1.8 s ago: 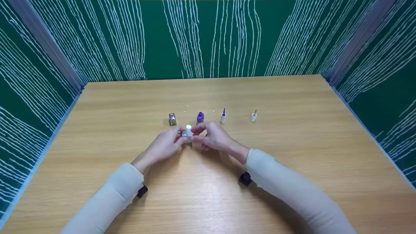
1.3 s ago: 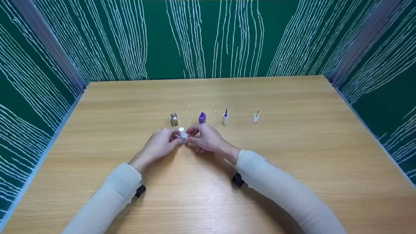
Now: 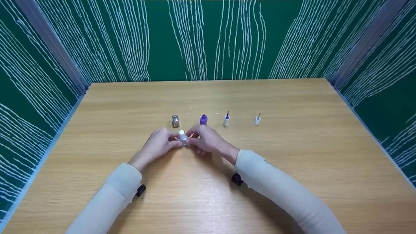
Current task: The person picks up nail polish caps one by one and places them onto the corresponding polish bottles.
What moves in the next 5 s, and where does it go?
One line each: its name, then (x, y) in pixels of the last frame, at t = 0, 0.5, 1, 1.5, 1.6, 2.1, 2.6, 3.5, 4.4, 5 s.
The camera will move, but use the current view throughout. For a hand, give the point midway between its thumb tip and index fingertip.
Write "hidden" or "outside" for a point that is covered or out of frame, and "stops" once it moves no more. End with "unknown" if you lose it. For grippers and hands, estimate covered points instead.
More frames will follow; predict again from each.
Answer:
left hand: (192, 141) (187, 140) (177, 125) (181, 118) (182, 118) (186, 117) (187, 119) (187, 120) (186, 121) (182, 121)
right hand: (194, 139) (196, 138) (213, 143) (238, 143) (242, 143) (259, 147) (262, 150) stops

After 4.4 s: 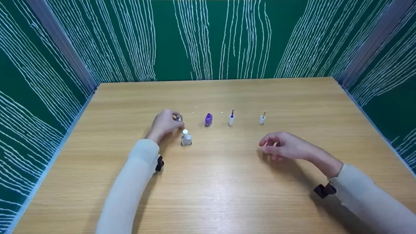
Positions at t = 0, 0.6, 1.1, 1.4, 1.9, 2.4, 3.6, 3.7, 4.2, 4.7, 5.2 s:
bronze glitter polish bottle: (179, 119) (176, 120) (176, 121) (174, 121) (175, 118) (179, 116) (197, 118) (199, 119) (210, 127) (216, 135) (218, 146)
left hand: (191, 120) (187, 120) (186, 120) (185, 120) (187, 118) (191, 116) (210, 118) (212, 119) (222, 128) (229, 137) (229, 148)
right hand: (270, 148) (267, 148) (266, 149) (266, 148) (267, 144) (270, 137) (276, 123) (277, 123) (278, 120) (276, 118) (271, 117)

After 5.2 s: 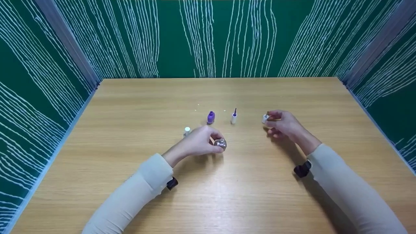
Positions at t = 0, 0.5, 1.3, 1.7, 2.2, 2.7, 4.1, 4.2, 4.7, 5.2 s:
white cap with bronze brush: (265, 118) (265, 118) (264, 120) (264, 119) (264, 120) (260, 121) (249, 131) (248, 132) (248, 136) (249, 141)
right hand: (274, 117) (272, 116) (271, 119) (270, 120) (270, 120) (266, 121) (255, 132) (254, 133) (254, 138) (255, 144)

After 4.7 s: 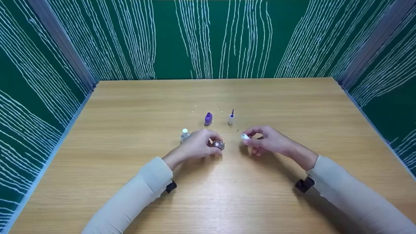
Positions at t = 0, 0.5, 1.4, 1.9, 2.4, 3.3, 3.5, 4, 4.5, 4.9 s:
white cap with bronze brush: (245, 137) (246, 142) (241, 143) (239, 142) (238, 141) (235, 140) (235, 140) (234, 140) stops
right hand: (251, 139) (252, 144) (247, 145) (246, 144) (245, 141) (242, 141) stops

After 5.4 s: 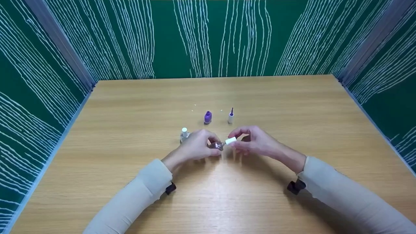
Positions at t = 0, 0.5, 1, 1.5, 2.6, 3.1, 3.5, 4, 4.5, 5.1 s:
white cap with bronze brush: (230, 140) (229, 140) (229, 140) (228, 140) (225, 143) (225, 144) (224, 147) (223, 143) stops

